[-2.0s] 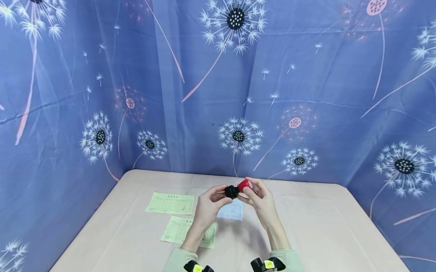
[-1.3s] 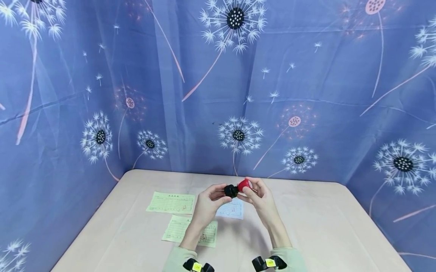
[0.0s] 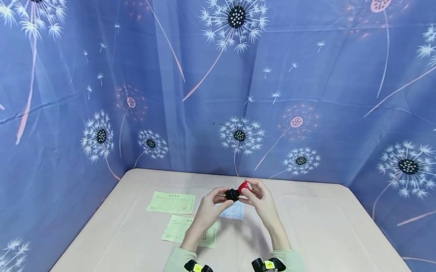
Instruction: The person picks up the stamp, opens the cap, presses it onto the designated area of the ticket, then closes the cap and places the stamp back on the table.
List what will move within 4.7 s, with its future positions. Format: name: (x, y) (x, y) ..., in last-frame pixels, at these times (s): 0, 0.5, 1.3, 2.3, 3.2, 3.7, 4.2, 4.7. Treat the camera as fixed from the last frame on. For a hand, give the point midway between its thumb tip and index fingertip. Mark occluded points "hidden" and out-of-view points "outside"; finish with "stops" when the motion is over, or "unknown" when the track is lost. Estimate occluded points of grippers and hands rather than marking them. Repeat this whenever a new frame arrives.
red-handled stamp: (239, 191) (240, 192) (241, 193) (242, 198) (249, 208) (254, 209) (257, 211) (257, 212)
black round stamp cap: (230, 196) (231, 197) (233, 198) (236, 205) (242, 215) (248, 216) (253, 218) (254, 221)
left hand: (233, 195) (235, 197) (237, 198) (233, 199) (220, 200) (219, 201) (216, 199) (213, 199)
right hand: (246, 186) (247, 187) (247, 188) (248, 193) (252, 202) (257, 203) (260, 204) (258, 207)

